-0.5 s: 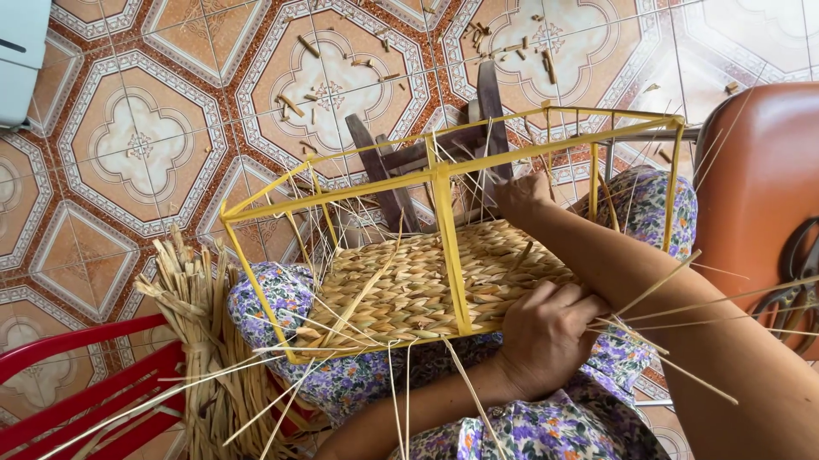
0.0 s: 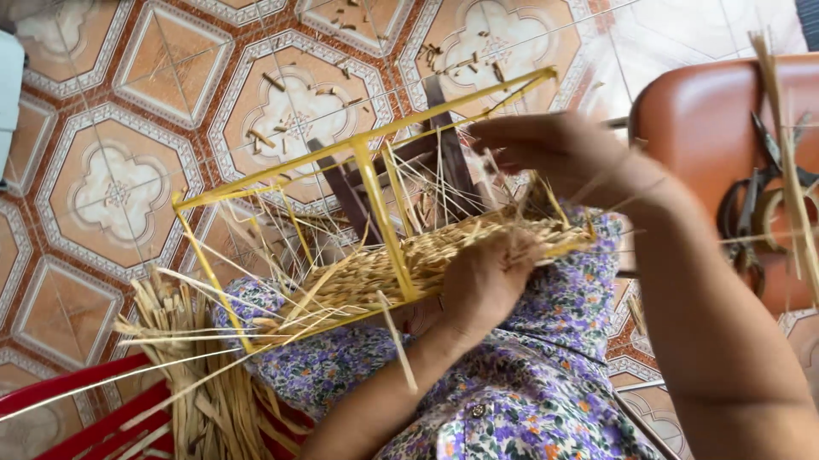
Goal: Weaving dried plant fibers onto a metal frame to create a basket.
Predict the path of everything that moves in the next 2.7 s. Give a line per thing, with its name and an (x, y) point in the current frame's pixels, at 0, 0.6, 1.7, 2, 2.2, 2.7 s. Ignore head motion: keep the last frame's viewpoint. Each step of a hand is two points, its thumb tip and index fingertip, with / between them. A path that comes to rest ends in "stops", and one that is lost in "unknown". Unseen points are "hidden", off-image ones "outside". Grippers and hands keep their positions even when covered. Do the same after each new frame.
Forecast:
left hand: (536, 252)/(531, 257) (543, 229)/(546, 231) (583, 251)/(582, 240) (592, 248)/(583, 240) (555, 231)/(558, 229) (517, 296)/(518, 191)
right hand: (512, 157)/(475, 136) (591, 202)/(584, 190) (607, 228)/(601, 225) (603, 230)/(595, 225) (604, 227)/(588, 208) (478, 276)/(476, 281)

